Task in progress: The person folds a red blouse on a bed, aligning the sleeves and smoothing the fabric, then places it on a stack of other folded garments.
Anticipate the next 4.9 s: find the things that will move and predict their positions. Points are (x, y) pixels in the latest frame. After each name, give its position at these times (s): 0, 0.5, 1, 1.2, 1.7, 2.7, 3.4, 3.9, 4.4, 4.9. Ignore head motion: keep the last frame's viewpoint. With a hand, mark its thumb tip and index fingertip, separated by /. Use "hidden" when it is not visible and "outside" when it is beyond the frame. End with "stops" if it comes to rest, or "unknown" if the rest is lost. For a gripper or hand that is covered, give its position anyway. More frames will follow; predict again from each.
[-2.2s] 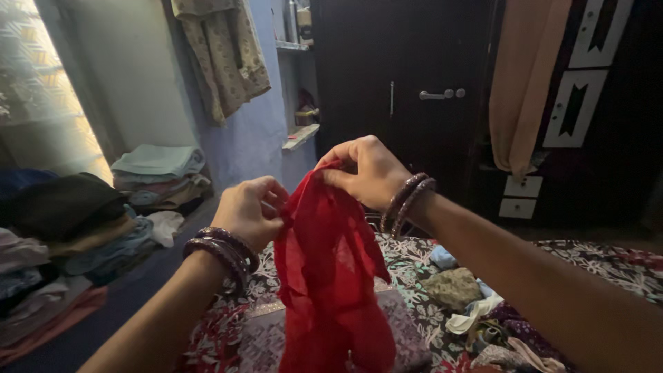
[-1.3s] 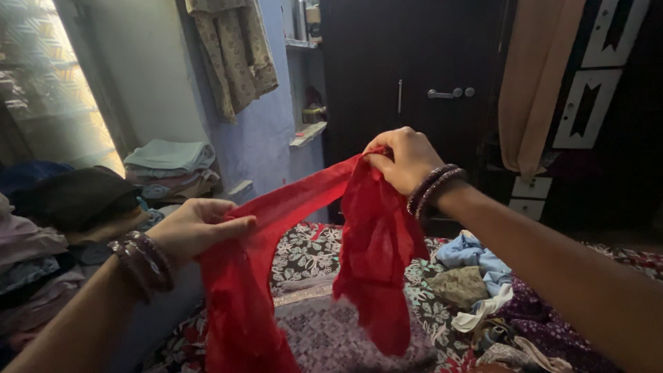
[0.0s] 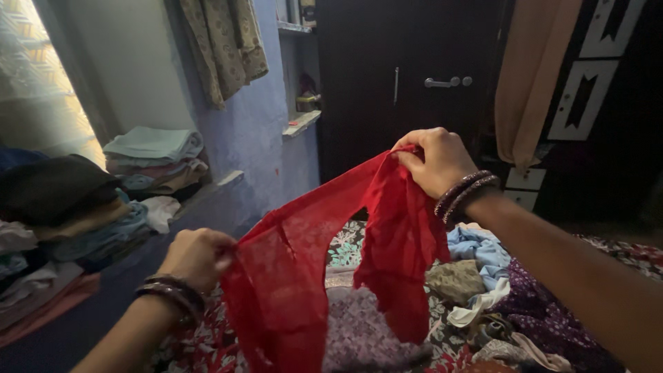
red blouse: (323, 223) (306, 251) (309, 302) (319, 313) (327, 309) (338, 317) (321, 301) (348, 311) (348, 323) (332, 299)
left hand: (230, 252)/(238, 244) (204, 238)/(211, 234) (260, 262)/(264, 258) (309, 261)/(320, 254) (298, 293)/(300, 291) (269, 263)/(276, 241) (317, 264)/(321, 263) (317, 245)/(318, 247) (324, 251)/(329, 256) (319, 266)/(319, 269)
right hand: (397, 156)/(397, 150) (404, 180)/(402, 179) (397, 205)/(391, 205) (351, 265)/(342, 266) (360, 268)/(351, 272) (380, 232)/(378, 230) (342, 265)/(330, 266) (340, 249)/(330, 243) (339, 254)/(333, 249) (329, 262)/(327, 257)

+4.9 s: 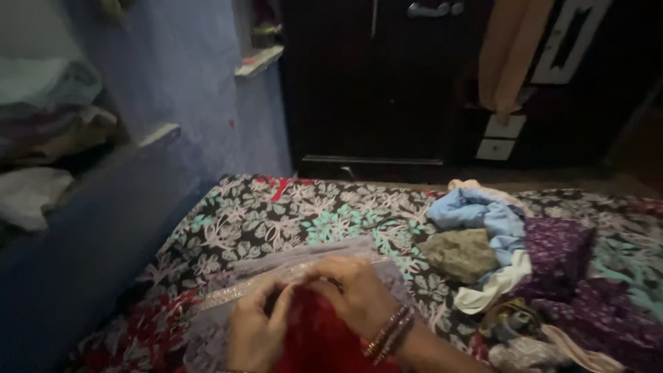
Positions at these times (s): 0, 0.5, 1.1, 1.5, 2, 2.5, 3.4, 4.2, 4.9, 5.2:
red blouse: (316, 337) (329, 359) (328, 355) (321, 354) (306, 356) (256, 353) (303, 307) (270, 337) outside (308, 341)
left hand: (292, 283)/(292, 285) (299, 287)/(296, 289) (296, 295)/(290, 296) (303, 322)/(294, 313) (281, 314)/(253, 330) (164, 344)/(184, 320) (108, 302)/(92, 289) (112, 278)/(116, 245) (308, 210)/(315, 210) (187, 214)/(192, 219)
right hand: (309, 283)/(304, 275) (312, 294)/(312, 285) (312, 294)/(312, 288) (309, 291)/(311, 286) (311, 307)/(314, 301) (376, 278)/(376, 266) (438, 222)/(439, 207) (417, 175)/(401, 169) (308, 297)/(312, 208) (372, 200)/(378, 198)

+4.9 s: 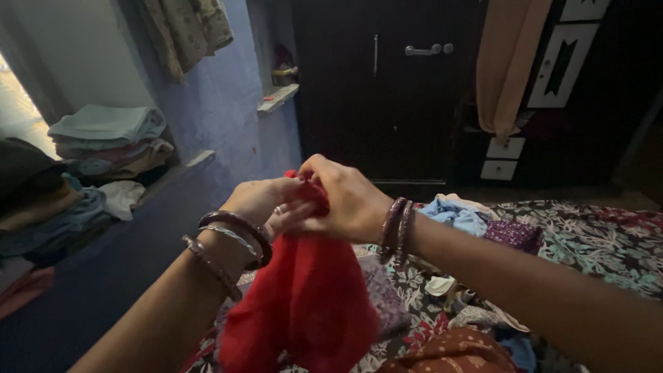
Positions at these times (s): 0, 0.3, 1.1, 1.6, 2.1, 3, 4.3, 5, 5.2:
red blouse: (300, 290) (301, 264) (286, 231) (295, 244) (290, 246) (311, 279) (314, 314) (325, 307) (324, 305)
left hand: (298, 179)/(304, 182) (231, 186)/(233, 192) (176, 206)/(167, 211) (190, 238)/(195, 229) (173, 235)/(177, 228) (221, 324)/(231, 310) (260, 330)/(258, 324) (286, 309)/(272, 289) (278, 294)/(268, 284)
right hand: (296, 220)/(300, 176) (339, 178)/(345, 179) (388, 151)/(385, 146) (410, 169)/(402, 171) (401, 167)/(399, 164) (392, 278)/(387, 280) (377, 295)/(377, 291) (305, 296)/(308, 277) (303, 296)/(305, 277)

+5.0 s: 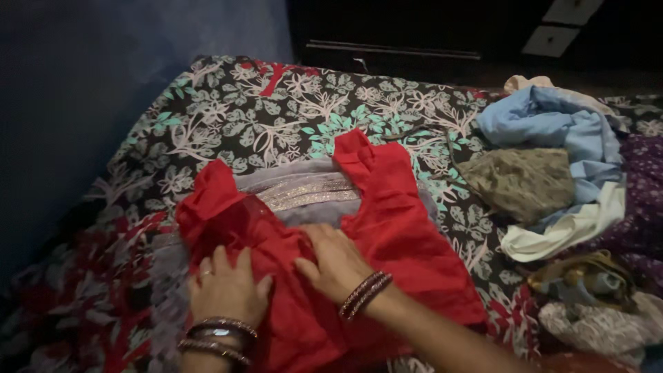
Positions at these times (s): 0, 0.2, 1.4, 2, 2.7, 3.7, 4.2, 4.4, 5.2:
red blouse: (331, 280) (331, 280) (328, 275) (331, 284) (331, 285) (330, 285) (331, 285) (328, 287) (353, 275)
left hand: (267, 281)/(242, 247) (251, 262)/(234, 243) (249, 238)/(253, 228) (218, 218)/(219, 208) (245, 252)/(246, 236) (240, 239)/(235, 256) (225, 226)/(221, 236) (248, 226)/(227, 238) (292, 249)/(282, 238)
right hand: (300, 266)/(304, 231) (296, 269)/(298, 231) (260, 266)/(280, 199) (290, 227)/(268, 231) (305, 217)/(261, 225) (291, 231)/(249, 235) (300, 217)/(250, 230) (311, 210)/(254, 222) (300, 230)/(264, 236)

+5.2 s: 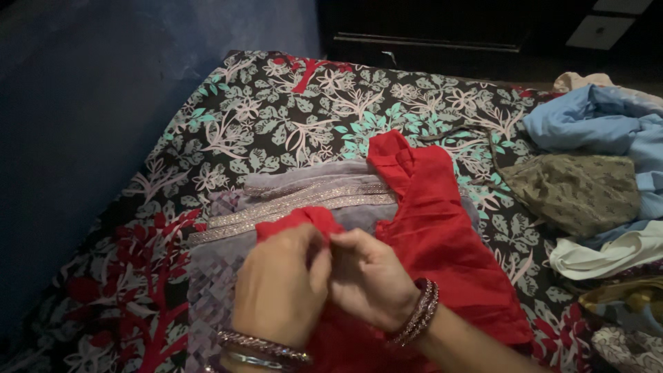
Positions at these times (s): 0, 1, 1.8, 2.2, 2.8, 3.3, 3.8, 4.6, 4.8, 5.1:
red blouse: (388, 280) (387, 273) (384, 269) (381, 270) (388, 270) (370, 270) (330, 272) (338, 275) (343, 278) (343, 272)
left hand: (327, 250)/(317, 238) (333, 279)/(295, 222) (301, 346)/(281, 297) (291, 306)/(274, 238) (301, 294)/(288, 257) (254, 220)/(252, 213) (175, 209)/(156, 177) (232, 231)/(163, 178) (284, 267)/(228, 228) (265, 263)/(226, 220)
right hand: (336, 231)/(300, 235) (312, 273)/(294, 243) (330, 267)/(310, 242) (321, 271)/(302, 245) (336, 263)/(315, 244) (356, 212)/(314, 209) (380, 179)/(341, 190) (323, 241)/(326, 190) (319, 259)/(327, 210) (309, 276)/(320, 229)

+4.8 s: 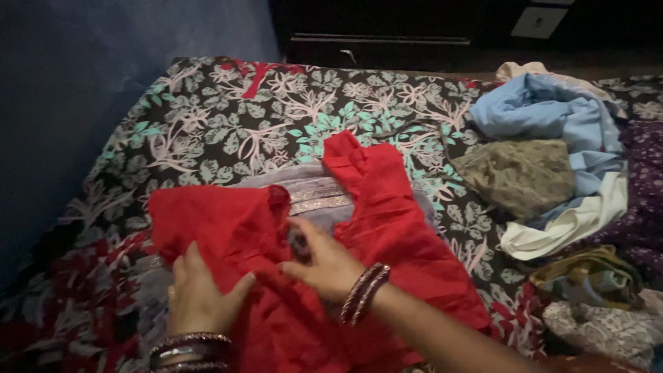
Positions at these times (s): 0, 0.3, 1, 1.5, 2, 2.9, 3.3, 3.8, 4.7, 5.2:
red blouse: (311, 285) (312, 278) (331, 292) (343, 309) (333, 306) (296, 289) (282, 283) (278, 287) (258, 284) (255, 278)
left hand: (250, 279)/(188, 243) (231, 276)/(186, 235) (321, 295)/(308, 252) (305, 336)/(309, 315) (325, 309)/(322, 276) (258, 245)/(266, 240) (218, 233)/(230, 226) (269, 246)/(278, 247) (276, 248)/(295, 246) (259, 244)/(284, 248)
right hand: (283, 268)/(289, 216) (274, 286)/(285, 236) (335, 250)/(338, 218) (373, 219)/(369, 216) (369, 233)/(367, 233) (289, 266)/(295, 250) (320, 227)/(334, 195) (325, 266)/(311, 248) (283, 287)/(275, 273) (273, 296)/(262, 282)

